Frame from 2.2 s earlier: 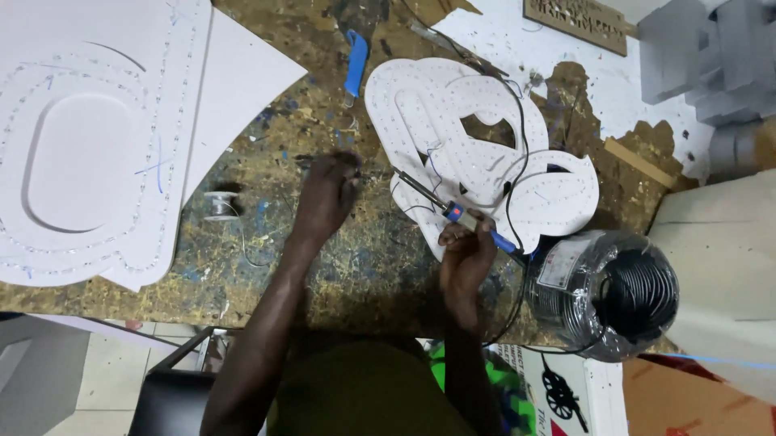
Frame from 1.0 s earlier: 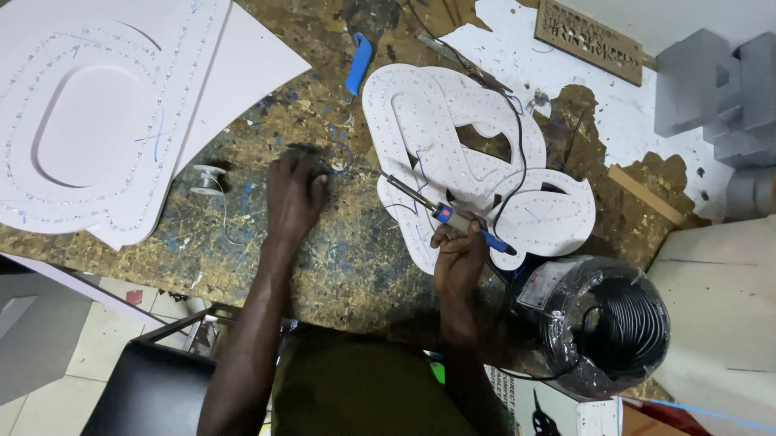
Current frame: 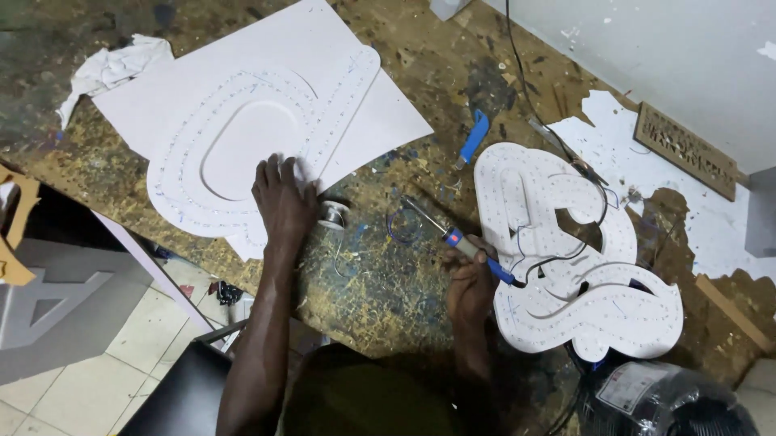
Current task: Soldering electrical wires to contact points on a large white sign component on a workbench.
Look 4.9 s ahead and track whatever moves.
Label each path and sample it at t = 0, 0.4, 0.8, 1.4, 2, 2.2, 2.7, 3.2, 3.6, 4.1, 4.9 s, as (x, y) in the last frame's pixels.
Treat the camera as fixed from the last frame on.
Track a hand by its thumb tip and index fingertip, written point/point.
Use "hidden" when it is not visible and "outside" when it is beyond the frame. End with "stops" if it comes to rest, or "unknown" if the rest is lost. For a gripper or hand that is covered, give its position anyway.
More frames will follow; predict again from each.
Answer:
blue-handled soldering iron: (456, 239) (467, 239) (587, 275) (623, 303) (582, 289) (558, 279) (516, 269) (507, 288) (515, 294) (514, 296) (616, 279)
white letter d with LED strips: (313, 145) (325, 147) (421, 194) (521, 240) (513, 241) (512, 232) stops
small white spool of solder wire: (332, 214) (332, 214) (332, 214) (332, 214) (332, 214) (332, 214) (332, 214) (394, 236) (393, 238) (397, 244) (366, 225)
left hand: (313, 187)/(293, 162) (331, 193)/(301, 147) (399, 224)/(423, 192) (482, 230)/(540, 236) (483, 251)/(510, 231) (459, 273)/(465, 265) (396, 286)/(402, 284) (485, 306)/(493, 303) (472, 317)/(485, 305) (477, 327)/(482, 321) (465, 254)/(454, 259)
right hand: (483, 251)/(471, 238) (489, 258)/(483, 241) (588, 314)/(602, 292) (621, 337)/(620, 309) (592, 319)/(590, 297) (571, 310)/(569, 287) (529, 301)/(530, 277) (489, 319)/(497, 312) (502, 330)/(507, 321) (511, 329)/(503, 331) (601, 306)/(626, 292)

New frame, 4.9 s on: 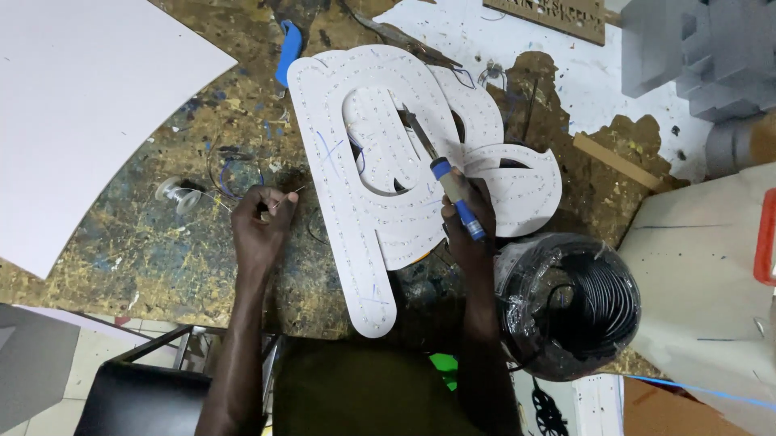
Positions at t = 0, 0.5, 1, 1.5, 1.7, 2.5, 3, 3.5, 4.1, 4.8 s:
blue-handled soldering iron: (441, 168) (522, 118) (422, 180) (408, 184) (411, 187) (410, 185) (407, 187) (414, 172) (400, 166) (423, 157)
small white spool of solder wire: (179, 195) (171, 200) (179, 185) (187, 182) (189, 180) (186, 178) (185, 180) (185, 177) (191, 173) (194, 173)
left hand: (291, 192)/(284, 200) (293, 180)/(286, 188) (309, 185)/(302, 190) (310, 190)/(304, 193) (309, 189)/(303, 193) (309, 184)/(305, 191) (306, 183)/(303, 189) (314, 155)/(310, 163) stops
right hand: (438, 201)/(452, 179) (535, 144)/(545, 120) (440, 178)/(439, 179) (428, 176)/(427, 177) (431, 181)/(429, 182) (432, 177)/(426, 179) (430, 180)/(427, 181) (436, 167)/(432, 168) (419, 155)/(413, 163) (447, 150)/(437, 154)

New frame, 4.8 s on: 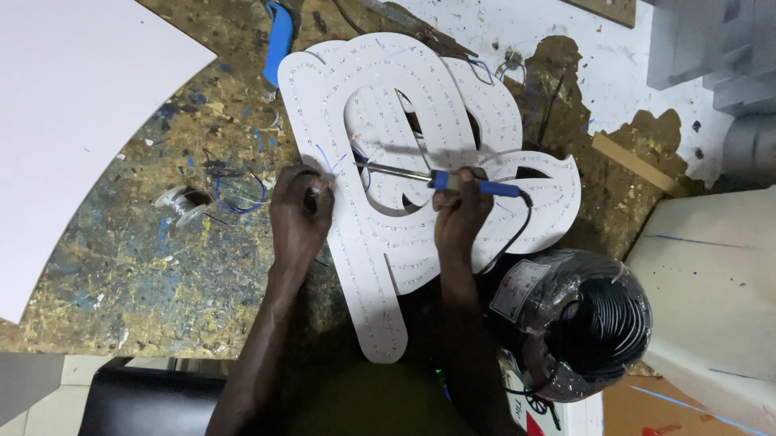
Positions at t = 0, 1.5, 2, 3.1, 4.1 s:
blue-handled soldering iron: (440, 179) (416, 180) stops
right hand: (468, 173)/(456, 176) (442, 166)/(430, 178) stops

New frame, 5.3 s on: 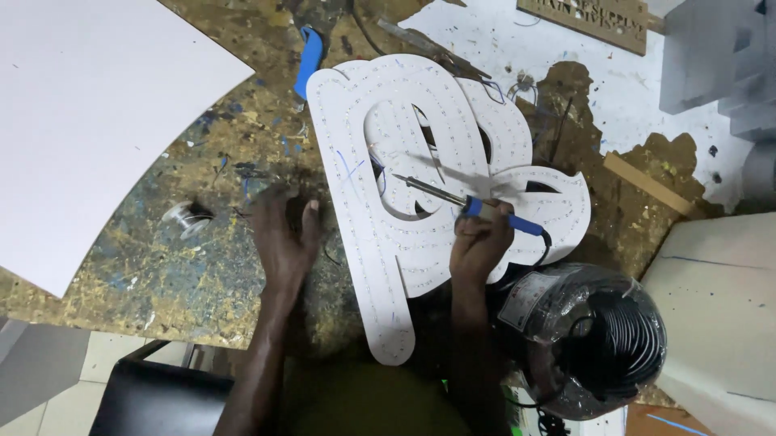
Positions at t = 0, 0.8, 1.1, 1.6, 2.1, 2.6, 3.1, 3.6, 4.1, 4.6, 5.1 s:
blue-handled soldering iron: (473, 207) (496, 240) (516, 247) (486, 233) (470, 236) (456, 233) (435, 231) (452, 234) (429, 229) stops
white letter d with LED strips: (355, 177) (351, 181) (352, 192) (365, 201) stops
short blue wire: (252, 177) (252, 177) (252, 177) (281, 186) (312, 197) (348, 208) (346, 206) (277, 216) (342, 204) (349, 206) (355, 208)
left hand: (313, 199)/(298, 191) (334, 173)/(328, 176) (324, 194)/(326, 196) (286, 209)/(289, 220) (243, 175)/(244, 172) (347, 191)/(357, 193) (351, 186)/(355, 190) (333, 194)/(338, 170) (358, 191)/(357, 192) stops
right hand: (505, 205)/(489, 207) (534, 248)/(509, 239) (554, 260)/(526, 255) (522, 246)/(496, 241) (505, 241)/(485, 234) (481, 237)/(471, 234) (462, 235)/(452, 233) (478, 238)/(468, 238) (454, 230)/(447, 230) stops

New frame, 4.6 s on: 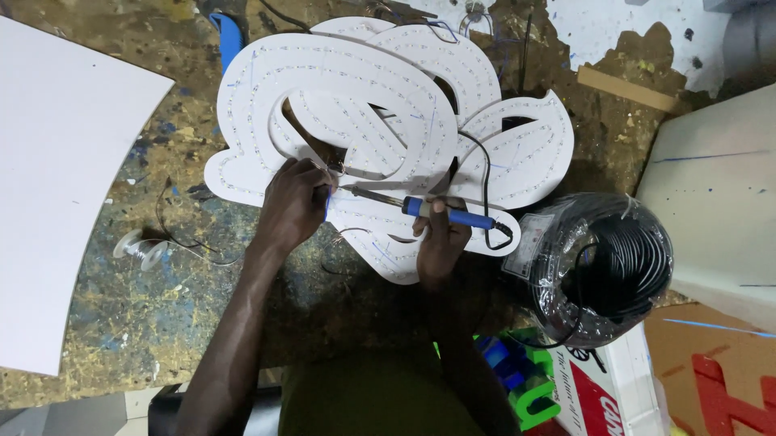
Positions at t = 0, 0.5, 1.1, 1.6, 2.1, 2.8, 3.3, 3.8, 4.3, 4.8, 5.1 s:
blue-handled soldering iron: (413, 206) (411, 208) (411, 209) (411, 209) (424, 205) (430, 205) (441, 204) (451, 209) (446, 206) (435, 202) (446, 210)
short blue wire: (327, 203) (333, 204) (329, 200) (333, 197) (338, 186) (344, 183) (346, 182) (341, 183) (323, 188) stops
left hand: (329, 190)/(333, 193) (333, 190)/(335, 193) (330, 188)/(335, 193) (334, 189)/(335, 190) (328, 189)/(332, 195) (327, 182)/(324, 197) (325, 184)/(328, 194) (324, 181)/(329, 188) (212, 172)/(210, 161) (183, 188)/(177, 178) (173, 187)/(184, 174)
right hand: (438, 203)/(429, 204) (438, 203)/(429, 204) (438, 206)/(430, 207) (437, 208)/(431, 206) (450, 208)/(440, 205) (456, 204)/(448, 205) (470, 202)/(457, 203) (483, 207)/(468, 209) (476, 205)/(460, 207) (470, 203)/(449, 203) (476, 209)/(456, 211)

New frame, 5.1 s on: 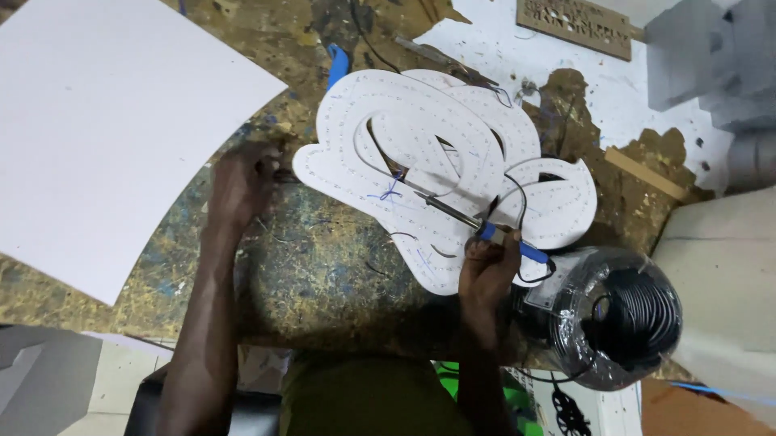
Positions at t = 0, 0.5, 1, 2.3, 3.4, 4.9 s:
blue-handled soldering iron: (487, 231) (481, 231) (471, 224) (457, 226) (458, 227) (494, 232)
short blue wire: (264, 163) (395, 153) (385, 151) (401, 151) (406, 151) (399, 152)
left hand: (272, 160)/(281, 153) (388, 202)/(395, 192) (378, 200)/(382, 196) (390, 197)/(385, 196) (392, 195)/(390, 197) (389, 196)/(391, 193)
right hand: (515, 235)/(496, 234) (508, 232)/(495, 231) (498, 220)/(489, 226) (482, 229)/(471, 226) (481, 229)/(472, 226) (520, 237)/(509, 237)

